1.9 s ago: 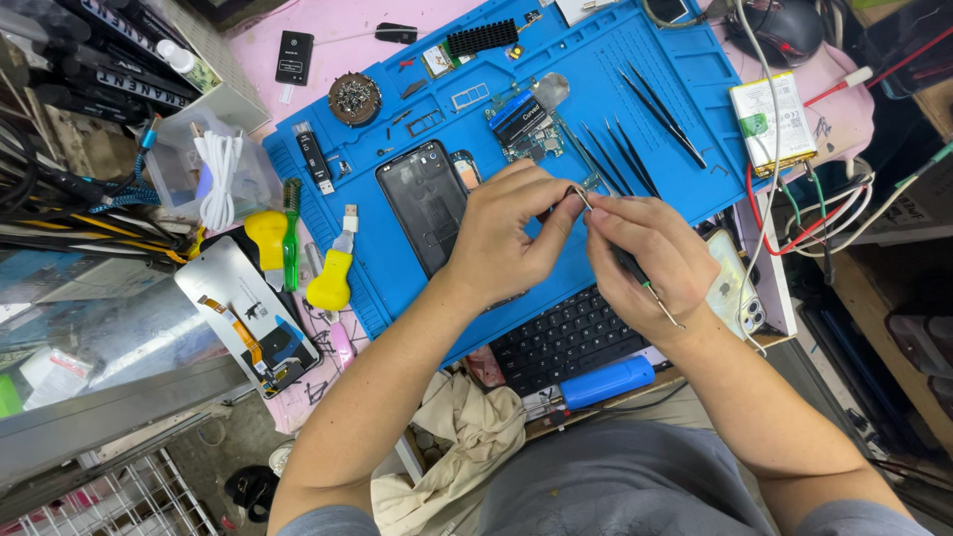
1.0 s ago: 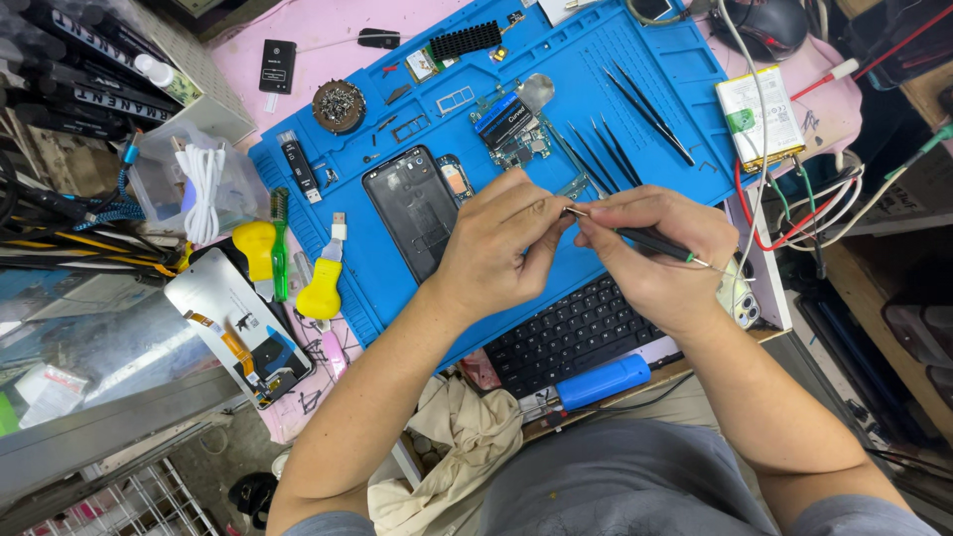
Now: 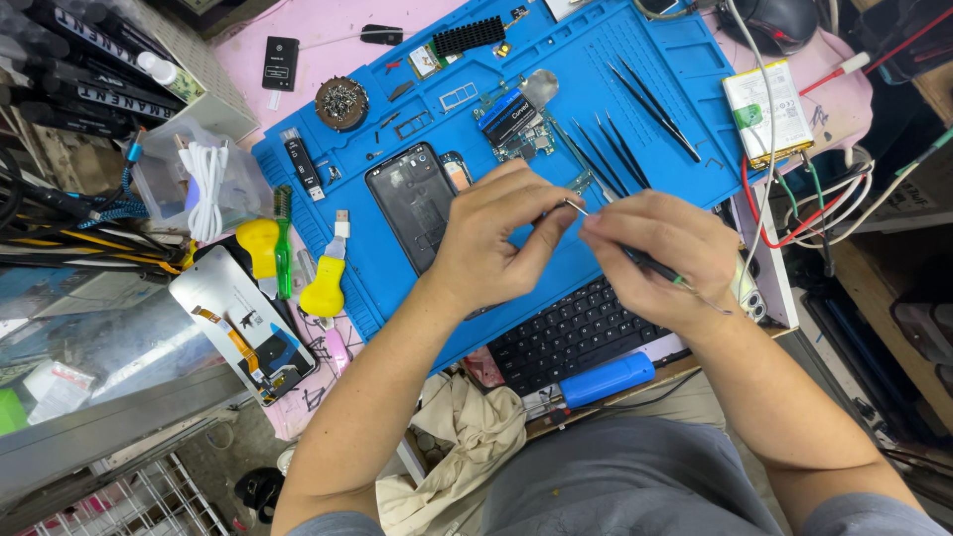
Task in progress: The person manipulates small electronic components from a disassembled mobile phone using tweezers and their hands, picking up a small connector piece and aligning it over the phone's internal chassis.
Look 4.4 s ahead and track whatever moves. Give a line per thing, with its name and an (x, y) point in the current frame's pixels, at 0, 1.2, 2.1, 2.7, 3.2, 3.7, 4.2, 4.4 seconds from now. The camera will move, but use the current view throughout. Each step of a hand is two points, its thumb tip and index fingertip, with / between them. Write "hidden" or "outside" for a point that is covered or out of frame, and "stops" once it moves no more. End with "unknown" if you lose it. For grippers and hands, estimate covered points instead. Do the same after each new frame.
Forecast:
left hand: (566, 210)/(575, 199) (558, 218)/(562, 197) (568, 226)/(577, 218) (567, 216)/(567, 209) (553, 221)/(561, 200) (551, 228)/(558, 202) (549, 231)/(549, 215) (552, 231)/(550, 223)
right hand: (591, 229)/(601, 220) (597, 224)/(573, 189) (603, 227)/(583, 203) (595, 223)/(580, 193) (591, 225)/(571, 186) (598, 232)/(568, 196) (596, 239)/(570, 205) (599, 246)/(574, 215)

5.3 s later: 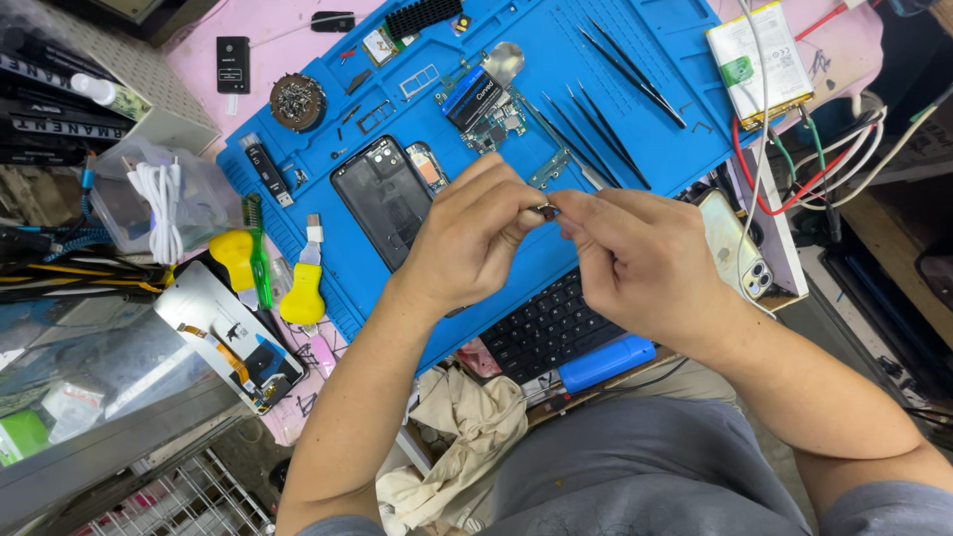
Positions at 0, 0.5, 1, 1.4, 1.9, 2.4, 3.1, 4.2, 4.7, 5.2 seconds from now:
metal pry tool with black and green handle: (596, 238) (607, 229) (608, 216) (623, 217) (626, 221) (601, 221) (601, 223) (594, 232) (586, 246) (582, 248)
left hand: (548, 216)/(537, 207) (527, 202)/(525, 223) (513, 191)/(529, 183) (484, 177)/(481, 156) (339, 121)/(336, 114) (527, 218)/(526, 194) (532, 220)/(530, 213) (530, 210)/(527, 209) (529, 219)/(521, 215) (533, 216)/(517, 218)
right hand: (579, 218)/(556, 195) (565, 219)/(557, 206) (569, 218)/(549, 218) (581, 216)/(566, 202) (585, 221)/(572, 204) (558, 217)/(549, 207) (556, 214)/(547, 204) (556, 211)/(544, 191) (553, 217)/(538, 189) (556, 214)/(537, 185)

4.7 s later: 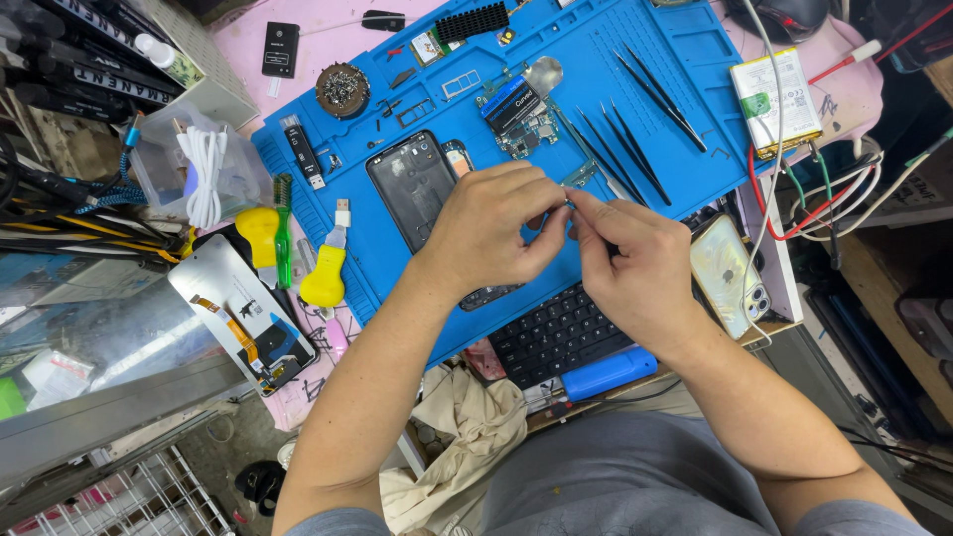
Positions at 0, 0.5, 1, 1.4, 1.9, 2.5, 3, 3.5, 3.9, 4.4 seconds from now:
metal pry tool with black and green handle: (610, 246) (606, 247) hidden hidden hidden (643, 241) (641, 240) (642, 247) (630, 256) (626, 258)
left hand: (559, 216)/(552, 211) (562, 214)/(548, 214) (555, 212)/(552, 210) (555, 216)/(555, 200) (553, 226)/(558, 212) (567, 234)/(565, 218) (566, 220)/(564, 216) (565, 214)/(559, 214) (566, 217)/(562, 208) (562, 225)/(557, 213)
right hand: (581, 216)/(569, 189) (584, 214)/(569, 185) (592, 232)/(570, 183) (589, 232)/(564, 183) (605, 237)/(567, 193) (605, 229)/(582, 209) (600, 229)/(579, 214) (606, 215)/(599, 202) (595, 221)/(583, 202) (599, 223)/(581, 201)

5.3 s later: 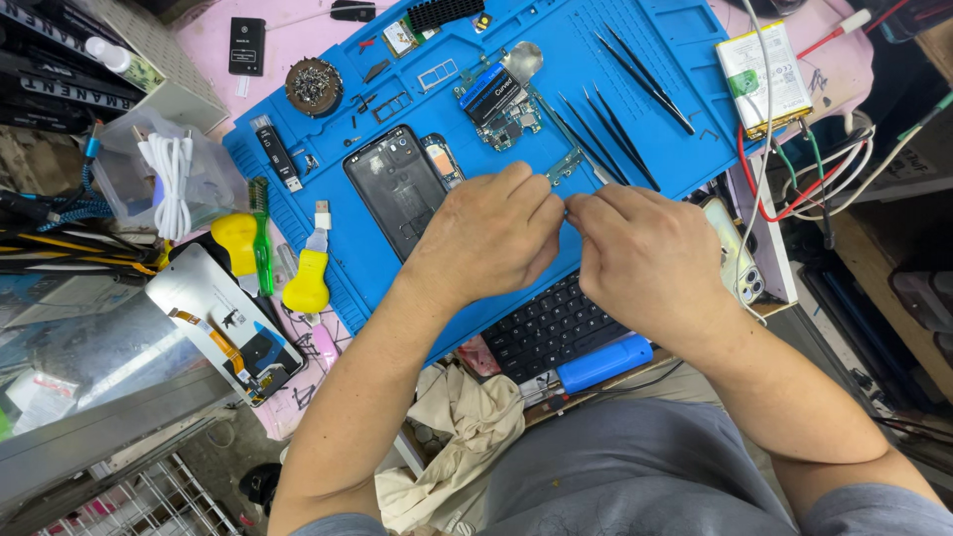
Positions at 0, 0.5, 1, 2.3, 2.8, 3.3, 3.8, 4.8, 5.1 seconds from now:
metal pry tool with black and green handle: hidden hidden (650, 223) (629, 232) (623, 234) (616, 246) (623, 241) (638, 233) (636, 229)
left hand: (552, 232)/(537, 225) (561, 249)/(546, 247) (563, 225)/(545, 246) (552, 197)/(556, 204) (556, 206)/(554, 201) (552, 214)/(554, 191) (548, 221)/(557, 202) (553, 234)/(555, 222) (546, 223)/(561, 215)
right hand: (590, 224)/(573, 209) (609, 243)/(584, 233) (603, 225)/(590, 213) (591, 220)/(587, 201) (585, 209)/(580, 196) (583, 206)/(579, 193) (605, 223)/(582, 204) (596, 224)/(588, 223) (589, 220)/(589, 208)

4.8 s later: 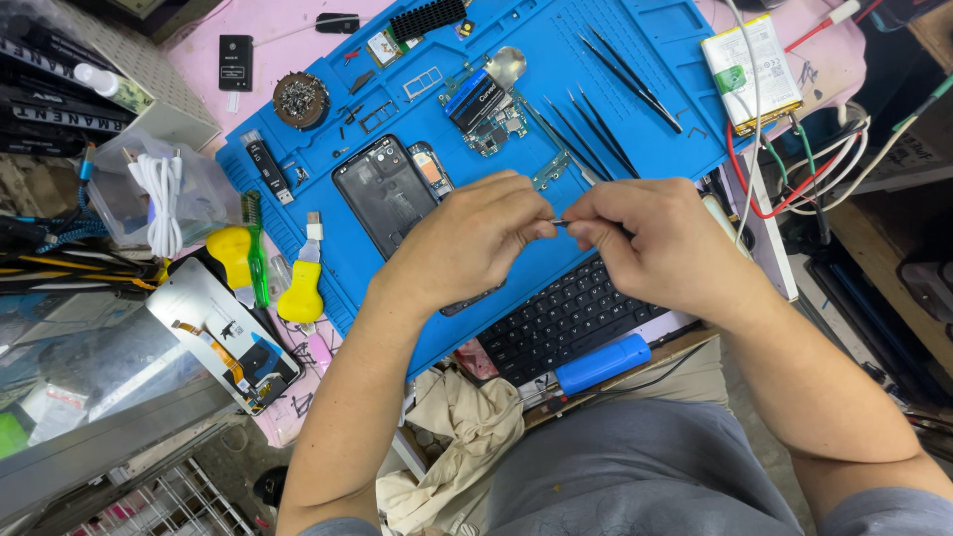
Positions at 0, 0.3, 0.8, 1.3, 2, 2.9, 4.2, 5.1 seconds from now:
metal pry tool with black and green handle: (624, 232) (622, 228) (619, 222) (591, 230) (590, 229) (547, 227) (466, 254) (494, 257)
left hand: (540, 235)/(541, 224) (532, 224)/(546, 216) (538, 199)/(546, 172) (529, 194)/(540, 183) (516, 219)/(521, 200) (329, 504)/(318, 491) (420, 373)/(419, 355) (412, 359)/(412, 345)
right hand: (582, 224)/(574, 223) (575, 220)/(574, 209) (578, 211)/(570, 199) (570, 209)/(544, 173) (587, 195)/(549, 165) (542, 219)/(518, 189) (450, 252)/(434, 224) (476, 257)/(457, 228)

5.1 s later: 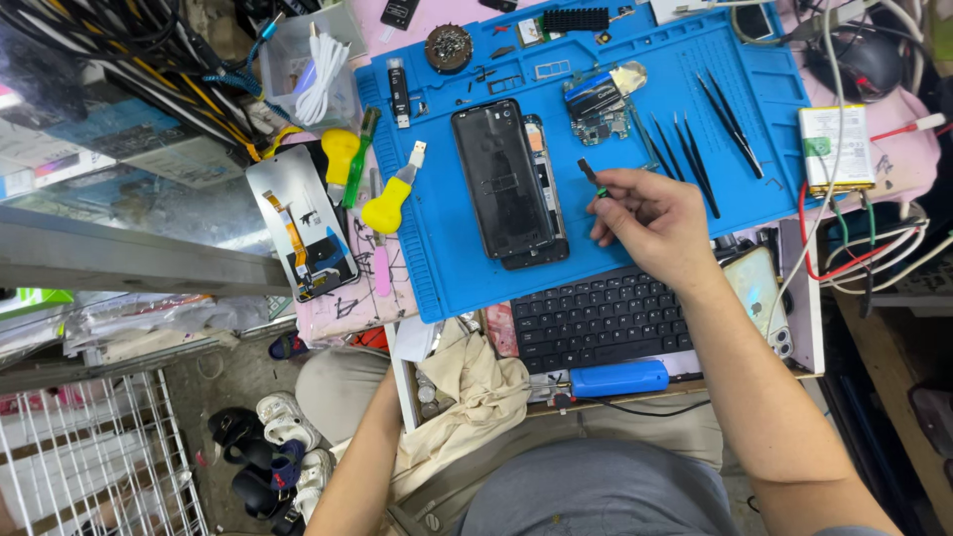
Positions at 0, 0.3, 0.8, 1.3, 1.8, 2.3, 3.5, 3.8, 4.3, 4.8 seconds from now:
metal pry tool with black and green handle: (610, 204) (601, 211) (615, 207) (604, 206) (605, 206) (609, 206) (579, 194) (572, 186) (521, 153) (524, 144)
left hand: (440, 324)/(442, 314) (445, 316)/(447, 308) (418, 313)/(424, 306) (384, 321)/(399, 312) (396, 327)/(392, 309) (417, 320)/(415, 309) (384, 327)/(384, 316) (379, 314)/(373, 298) (399, 318)/(406, 300) (387, 309)/(393, 289)
right hand: (595, 199)/(589, 170) (586, 206)/(579, 177) (595, 199)/(590, 170) (590, 200)/(582, 172) (587, 200)/(581, 171) (593, 202)/(587, 172) (559, 190)/(552, 163) (552, 183)/(545, 155) (503, 155)/(495, 122) (507, 146)/(499, 116)

